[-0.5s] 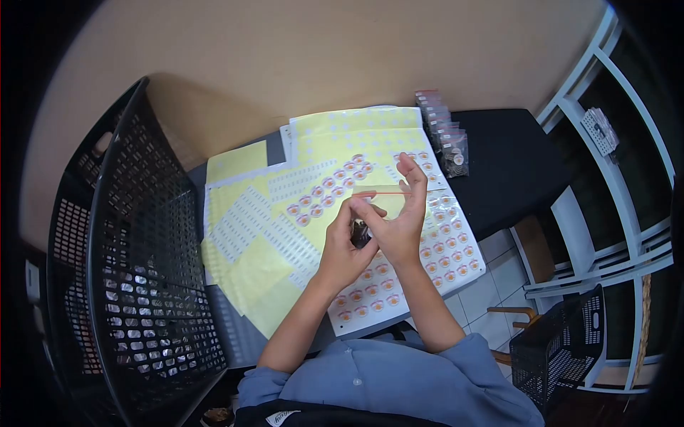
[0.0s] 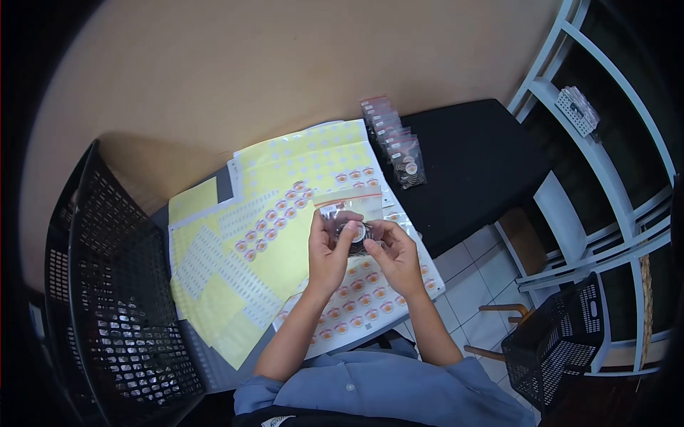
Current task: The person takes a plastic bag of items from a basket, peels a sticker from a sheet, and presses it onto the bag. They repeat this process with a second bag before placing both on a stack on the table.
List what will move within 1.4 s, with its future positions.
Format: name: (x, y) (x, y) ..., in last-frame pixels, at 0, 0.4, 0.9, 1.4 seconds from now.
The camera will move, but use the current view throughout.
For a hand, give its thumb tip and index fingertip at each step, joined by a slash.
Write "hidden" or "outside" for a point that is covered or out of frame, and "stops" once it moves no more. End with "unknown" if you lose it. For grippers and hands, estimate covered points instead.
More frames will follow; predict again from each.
small clear zip bag of dark items with a round sticker: (353, 221) (419, 176) stops
left hand: (354, 226)/(343, 203) (281, 246)/(276, 224) (218, 317)/(213, 308) (227, 322)/(219, 314)
right hand: (367, 242)/(369, 224) (427, 183)/(429, 177) (414, 196)/(435, 172) (414, 201)/(439, 171)

